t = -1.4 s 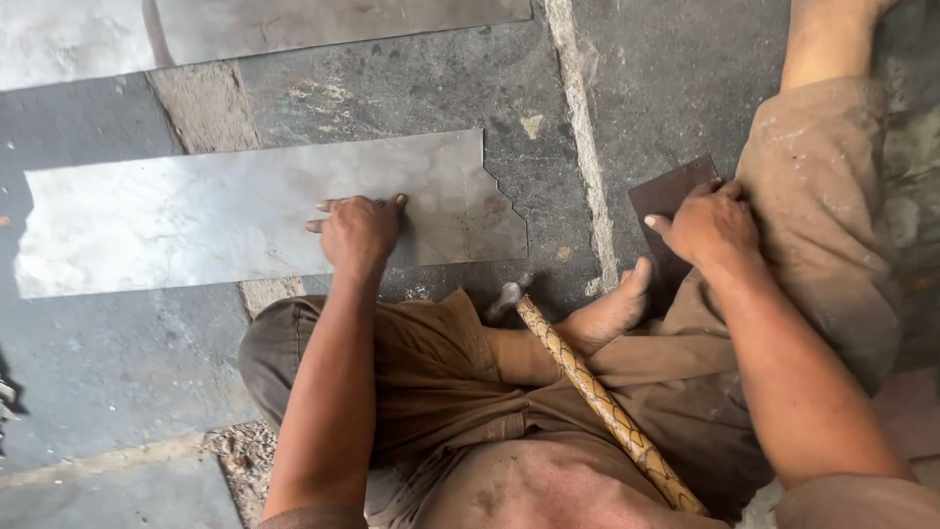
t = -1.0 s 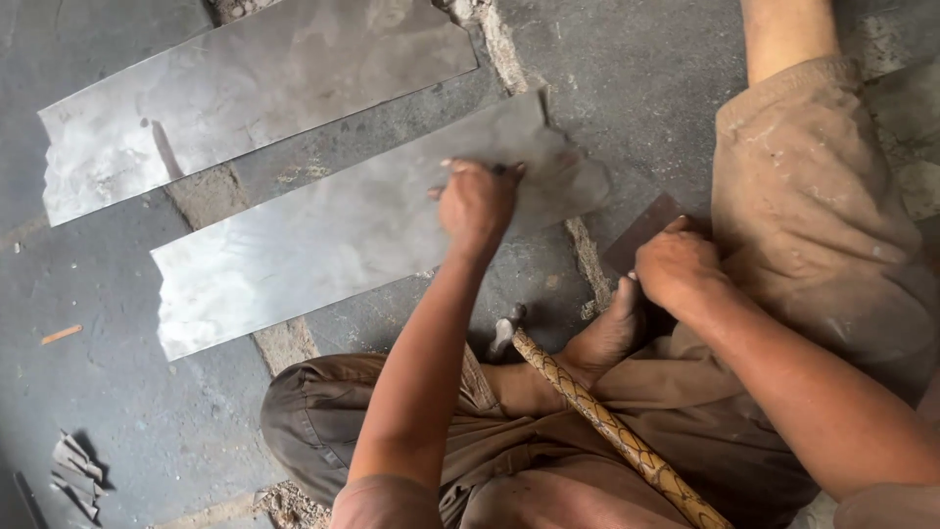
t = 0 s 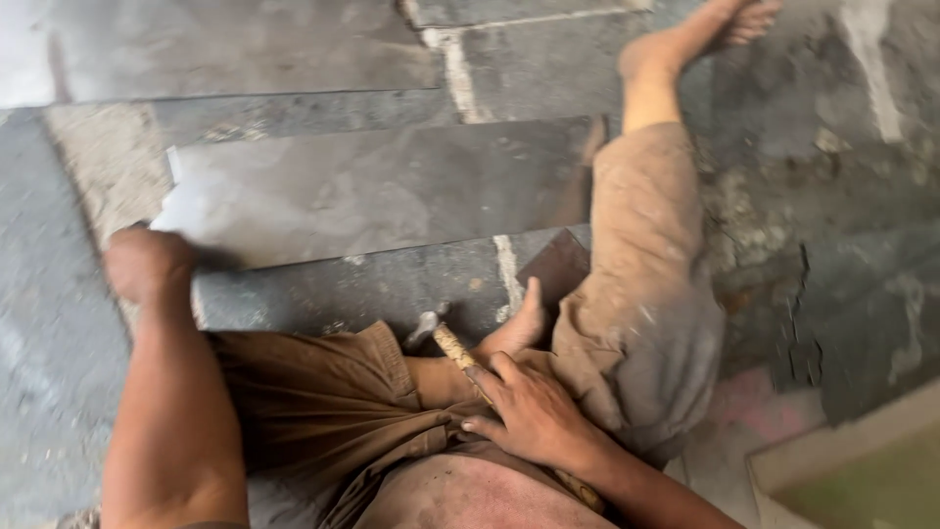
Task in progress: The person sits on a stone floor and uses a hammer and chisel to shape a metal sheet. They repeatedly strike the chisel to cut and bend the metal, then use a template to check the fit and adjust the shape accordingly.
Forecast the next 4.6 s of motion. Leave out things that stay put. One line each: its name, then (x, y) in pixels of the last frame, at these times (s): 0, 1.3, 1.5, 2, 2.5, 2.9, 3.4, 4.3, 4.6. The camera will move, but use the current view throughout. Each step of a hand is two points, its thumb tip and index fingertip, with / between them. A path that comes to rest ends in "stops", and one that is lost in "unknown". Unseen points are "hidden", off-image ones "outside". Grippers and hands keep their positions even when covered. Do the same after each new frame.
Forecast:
long grey metal sheet with notched ends: (385, 191) (481, 172) (457, 171) (434, 177) (491, 171) (550, 164) (531, 152) (516, 156) (516, 156)
ball-peen hammer with yellow patterned handle: (496, 397) (513, 383) (490, 348) (471, 323) (485, 390) (499, 398) (573, 205) (430, 198) (427, 211)
dark steel pointed chisel (punch): hidden (377, 221) (354, 212) (291, 232) (331, 245) (386, 242) (431, 255) hidden hidden
left hand: (162, 238)/(147, 244) (386, 225)/(362, 198) (363, 215)/(353, 218) (296, 209)/(306, 239) (347, 230)/(344, 233) (401, 232)/(390, 249) (414, 267)/(408, 233) (430, 276)/(414, 243) (431, 275)/(413, 243)
right hand: (469, 430)/(474, 363) (479, 378)/(482, 330) (470, 354)/(474, 314) (460, 334)/(464, 297) (454, 379)/(462, 340) (462, 387)/(466, 349) (528, 268)/(548, 230) (440, 229)/(445, 186) (436, 235)/(439, 193)

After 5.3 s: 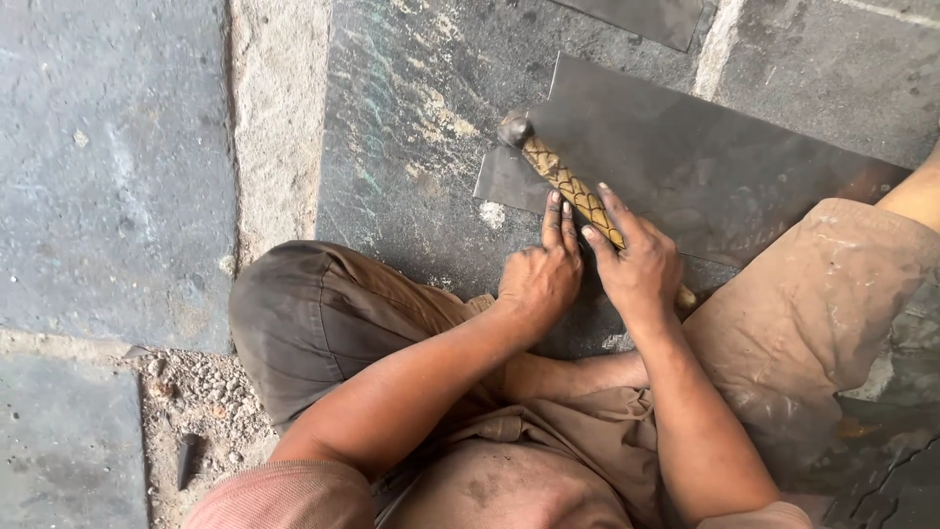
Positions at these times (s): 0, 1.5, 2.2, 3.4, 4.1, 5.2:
long grey metal sheet with notched ends: (742, 187) (742, 187) (742, 187) (742, 187) (742, 187) (771, 197)
ball-peen hammer with yellow patterned handle: (585, 203) (576, 233) (623, 165) (625, 141) (605, 188) (572, 369)
left hand: (558, 258)/(560, 207) (559, 275)/(553, 252) (557, 261)/(557, 206) (548, 252)/(554, 197) (553, 236)/(556, 184) (517, 151)/(478, 148)
right hand: (588, 231)/(608, 187) (576, 252)/(591, 214) (617, 194)/(645, 163) (621, 172)/(650, 144) (599, 201)/(623, 177) (564, 447)/(581, 385)

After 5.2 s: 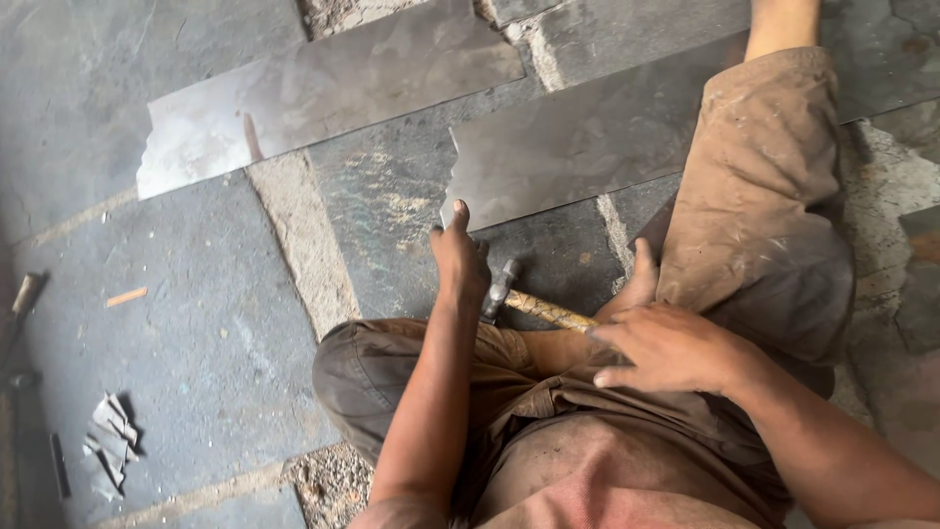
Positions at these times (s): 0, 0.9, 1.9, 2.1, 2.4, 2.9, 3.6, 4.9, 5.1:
long grey metal sheet with notched ends: (679, 118) (668, 116) (654, 117) (652, 118) (659, 114) (659, 123) (626, 131) stops
ball-peen hammer with yellow patterned handle: (576, 320) (589, 365) stops
dark brown notched template plate: (656, 235) hidden hidden hidden hidden hidden (658, 241) (610, 263) (614, 258)
left hand: (458, 202)/(447, 219) (435, 207)/(430, 235) (447, 195)/(426, 205) (459, 203)/(433, 212) (480, 207)/(455, 211) (483, 212)/(441, 217) (565, 244)/(559, 240) (601, 271)/(571, 238) (597, 259)/(574, 240)
right hand: (597, 382)/(596, 332) (541, 242)/(546, 194) (535, 209)/(537, 209) (534, 209)/(534, 206) (526, 223)/(511, 190) (531, 233)/(514, 206) (685, 216)/(686, 215) (647, 242)/(645, 187) (648, 236)/(654, 173)

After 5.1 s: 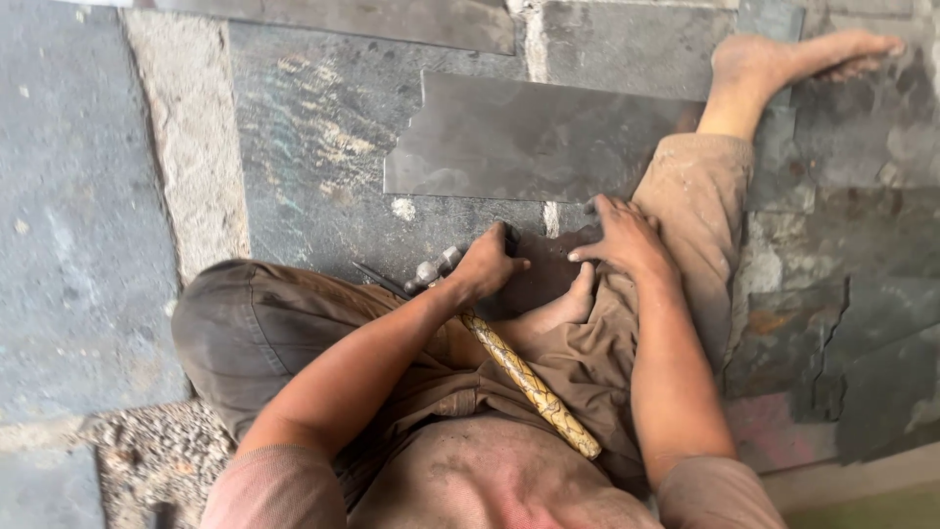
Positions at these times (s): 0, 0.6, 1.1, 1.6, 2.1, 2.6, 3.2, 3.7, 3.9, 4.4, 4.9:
dark brown notched template plate: (546, 267) (487, 134) (484, 135) (465, 150) stops
left hand: (527, 264)/(508, 239) (389, 114)/(382, 107) (408, 183)/(401, 157) (396, 188)/(392, 173) (390, 207)/(398, 159) (397, 218)/(410, 165) (392, 217)/(410, 173) (395, 206)/(410, 179) (390, 201)/(407, 179) (401, 205)/(411, 178) (399, 209)/(410, 179)
right hand: (574, 254)/(594, 199) (528, 200)/(528, 177) (518, 202)/(539, 160) (505, 223)/(518, 176) (505, 221)/(516, 168) (512, 228)/(514, 181) (514, 232)/(516, 185) (511, 233)/(514, 186) (514, 233)/(516, 184) (518, 228)/(516, 179) (517, 226)/(515, 177)

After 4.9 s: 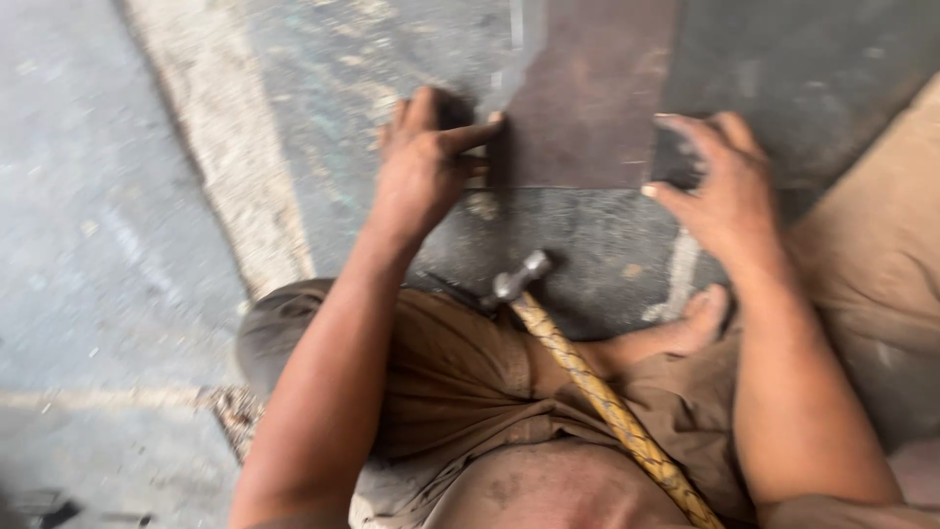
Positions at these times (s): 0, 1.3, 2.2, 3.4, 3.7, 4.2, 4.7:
ball-peen hammer with yellow patterned handle: (607, 404) (607, 404) (607, 404) (584, 374) (591, 373) (591, 321) (638, 365)
dark brown notched template plate: (590, 88) (600, 86) (609, 86) (601, 127) (585, 127) stops
left hand: (483, 167)/(499, 125) (487, 166)/(502, 123) (466, 141)/(518, 114) (534, 93)/(536, 86) (547, 93)/(538, 84) (512, 126)/(515, 100) (492, 233)/(482, 225)
right hand: (649, 192)/(661, 117) (652, 193)/(667, 120) (650, 176)/(667, 100) (587, 462)/(607, 384) (583, 440)/(607, 368) (596, 365)/(604, 320) (621, 397)/(611, 363)

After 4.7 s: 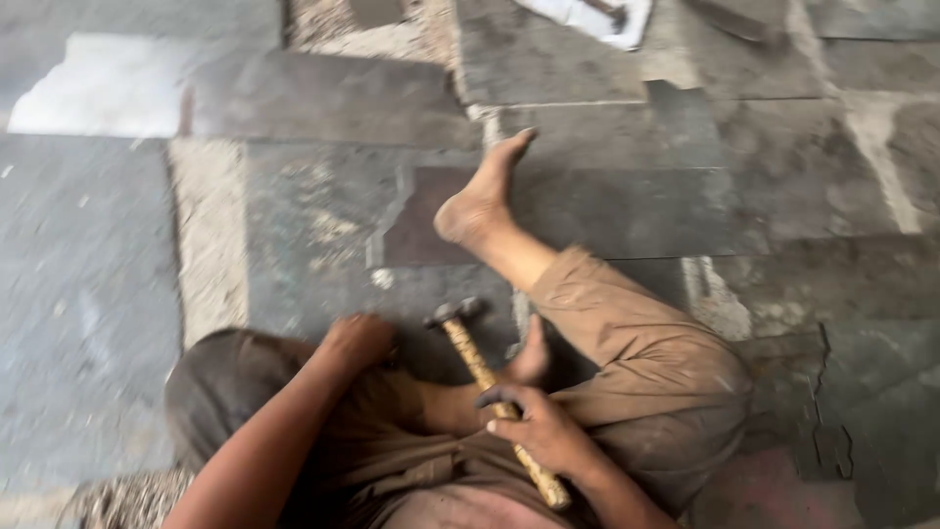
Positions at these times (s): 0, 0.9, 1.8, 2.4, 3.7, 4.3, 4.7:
ball-peen hammer with yellow patterned handle: (502, 404) (503, 411) (528, 274) (504, 265) (502, 275) (522, 270) (551, 278)
dark steel pointed chisel (punch): hidden (379, 230) (403, 253) (406, 252) (400, 226) (404, 230) (416, 237)
left hand: (394, 342)/(386, 340) (396, 238)/(385, 220) (416, 265)/(409, 256) (416, 263)/(412, 253) (412, 239)/(404, 231) (413, 244)/(407, 234) (420, 248)/(413, 232)
right hand: (492, 427)/(484, 408) (492, 434)/(492, 379) (480, 330)/(485, 329) (515, 346)/(523, 347) (525, 341)/(526, 343) (533, 344)/(532, 342) (529, 336)/(536, 327)

